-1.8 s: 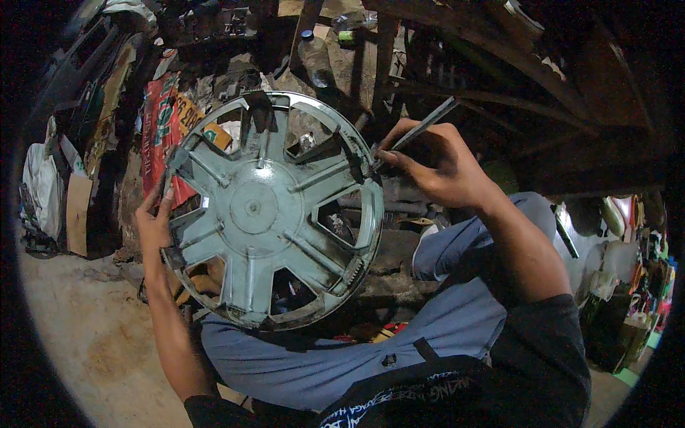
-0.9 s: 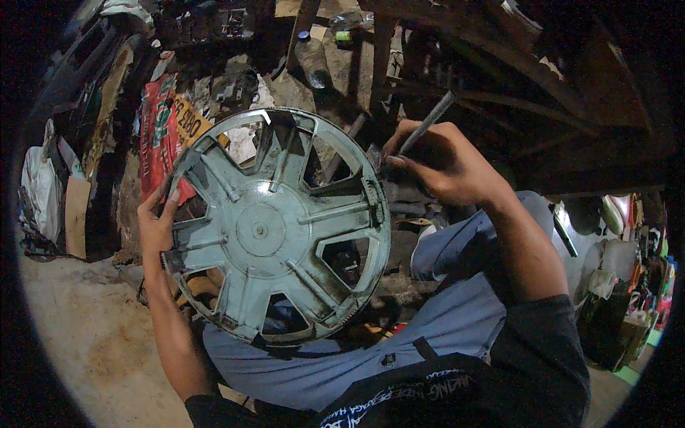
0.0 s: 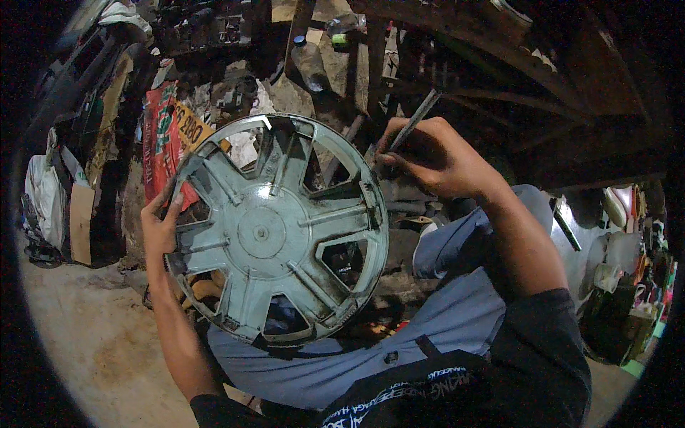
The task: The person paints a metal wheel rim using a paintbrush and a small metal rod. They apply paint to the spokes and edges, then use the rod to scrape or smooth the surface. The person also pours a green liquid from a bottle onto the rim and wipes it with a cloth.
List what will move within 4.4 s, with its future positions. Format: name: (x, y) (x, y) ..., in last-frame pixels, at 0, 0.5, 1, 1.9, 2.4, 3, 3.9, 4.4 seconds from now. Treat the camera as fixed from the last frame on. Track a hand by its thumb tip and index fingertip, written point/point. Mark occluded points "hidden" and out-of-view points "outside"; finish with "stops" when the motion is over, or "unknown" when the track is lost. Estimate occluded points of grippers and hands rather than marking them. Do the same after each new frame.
thin gray rod-like tool: (408, 128) (401, 143) (408, 133) (402, 140) (392, 122) (389, 101) (385, 118) (389, 98)
right hand: (389, 163)/(388, 155) (394, 171)/(392, 165) (393, 163)/(393, 157) (389, 175)/(384, 159) (380, 154)/(374, 144) (377, 128)/(369, 114) (371, 149)/(374, 136) (373, 128)/(380, 119)

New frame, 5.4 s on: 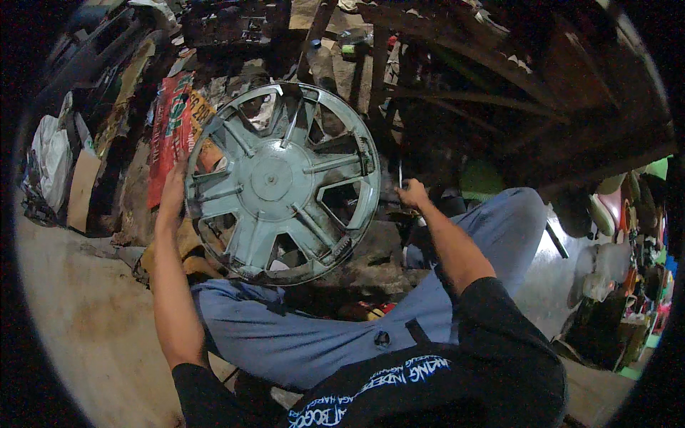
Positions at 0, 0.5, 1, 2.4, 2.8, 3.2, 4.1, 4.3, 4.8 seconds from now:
gray spoked wheel cover: (276, 180) (273, 181) (276, 182) (290, 149) stops
clear plastic bottle of green liquid: hidden hidden hidden (360, 111) (313, 115) (338, 95) (331, 78) (336, 78) (382, 70)
left hand: (182, 157)/(191, 158) (198, 156)/(189, 146) (214, 158)/(197, 143) (200, 154)/(208, 156) (193, 155)/(205, 156) (188, 153)/(205, 155) stops
right hand: (394, 188)/(404, 184) (425, 167)/(450, 164) (424, 152)/(439, 157) (343, 145)/(316, 109) (291, 148)/(274, 125) (312, 126)/(289, 98) (294, 82)/(294, 77) (299, 83)/(300, 79) (346, 69)/(338, 60)

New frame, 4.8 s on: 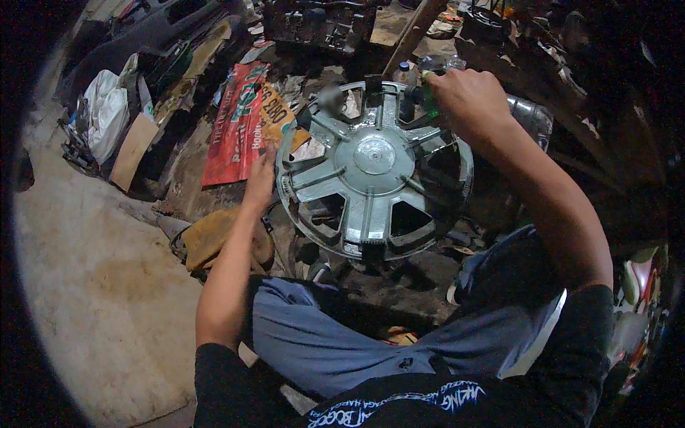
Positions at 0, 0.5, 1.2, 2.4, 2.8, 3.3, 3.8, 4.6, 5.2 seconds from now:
clear plastic bottle of green liquid: (482, 110) (481, 112) (500, 118) (492, 149) (473, 147) (459, 144) (434, 148) (416, 146) (449, 156)
left hand: (271, 143)/(287, 155) (272, 144)/(287, 154) (272, 145)/(284, 153) (273, 146)/(282, 152) (275, 146)/(284, 156) (275, 145)/(284, 149) (272, 149)/(282, 159) (279, 160)/(284, 156) (284, 157)/(284, 157)
right hand: (450, 102)/(442, 91) (448, 96)/(441, 86) (469, 108)/(465, 103) (459, 155)/(449, 143) (440, 147)/(434, 140) (427, 168)/(407, 134) (407, 173)/(378, 135) (393, 152)/(360, 128) (418, 165)/(395, 145)

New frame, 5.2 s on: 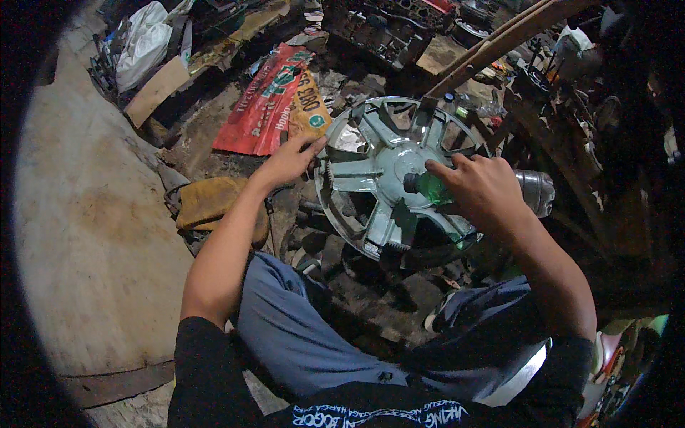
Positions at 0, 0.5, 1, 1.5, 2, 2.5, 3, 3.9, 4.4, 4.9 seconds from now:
clear plastic bottle of green liquid: (482, 189) (497, 195) (494, 166) (539, 184) (481, 214) (474, 221) (460, 225) hidden hidden hidden
wooden-handled paintbrush: hidden hidden hidden hidden hidden hidden hidden (442, 272) (447, 263) (551, 160)
left hand: (323, 143)/(320, 144) (324, 138)/(321, 140) (328, 133)/(318, 132) (319, 128)/(306, 116) (329, 126)/(328, 144) (318, 125)/(335, 141) (314, 127)/(328, 138) (308, 130)/(321, 143) (311, 133)/(324, 147) (321, 128)/(326, 136)
right hand: (453, 189)/(438, 165) (474, 194)/(456, 166) (488, 187)/(501, 137) (534, 165)/(562, 156) (474, 219)/(487, 197) (467, 221)/(478, 218) (453, 220)/(465, 222) (437, 281)/(440, 279) (456, 281)/(454, 270) (574, 191)/(577, 176)

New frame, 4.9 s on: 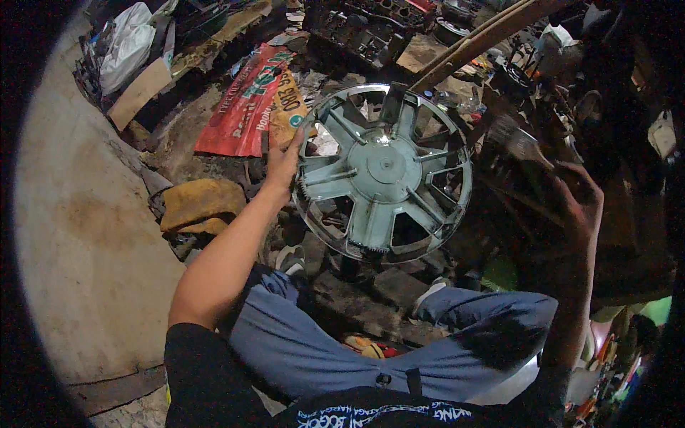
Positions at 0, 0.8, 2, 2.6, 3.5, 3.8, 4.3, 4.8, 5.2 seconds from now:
gray spoked wheel cover: (384, 169) (383, 174) (388, 171) (384, 169) (382, 176) (374, 175) (369, 174) stops
wooden-handled paintbrush: (530, 153) (373, 145) (388, 176) (386, 174) (520, 144) (516, 217) (442, 267) stops
left hand: (299, 128)/(305, 135) (296, 142)/(312, 145) (292, 145)/(305, 159) (288, 147)/(304, 160) (289, 135)/(297, 146) (292, 132)/(300, 142) (290, 136)/(301, 142) (295, 134)/(306, 144) (298, 141)/(298, 142)
right hand: (553, 183)/(556, 168) (391, 179)/(388, 157) (359, 201)/(354, 191) (362, 191)/(357, 185) (538, 160)/(529, 153) (514, 225)/(513, 227) (433, 263)/(436, 267) (441, 260)/(448, 256) (431, 254)/(434, 250)

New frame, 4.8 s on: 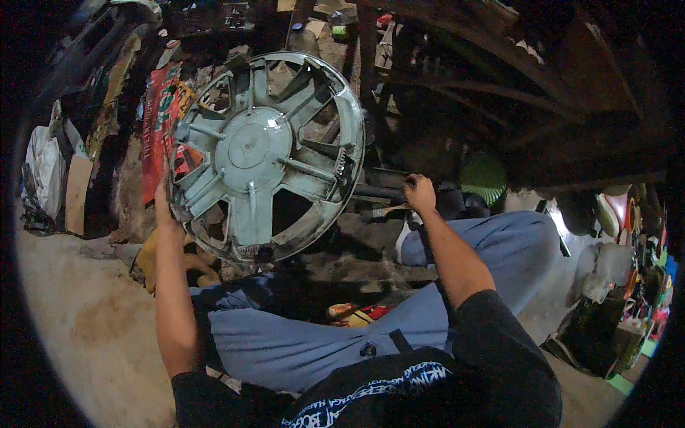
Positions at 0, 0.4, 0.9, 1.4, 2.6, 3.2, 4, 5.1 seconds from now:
gray spoked wheel cover: (258, 152) (254, 157) (269, 157) (287, 150) (283, 147) (288, 148) (287, 135) (278, 142)
thin gray rod-like tool: hidden (391, 173) (360, 162) (246, 130) (212, 178) (213, 175) (223, 192) (225, 164)
left hand: (164, 167)/(183, 163) (160, 178)/(173, 169) (165, 178)/(182, 175) (189, 158)/(199, 158) (184, 163)/(194, 159) (187, 167)/(195, 166) (190, 172)/(200, 169) (175, 168)/(183, 166)
right hand: (405, 185)/(411, 178) (394, 182)/(396, 176) (422, 137)/(432, 128) (245, 131)/(245, 124) (219, 193)/(211, 185) (216, 183)/(215, 177) (222, 194)/(215, 191) (223, 168)/(225, 163)

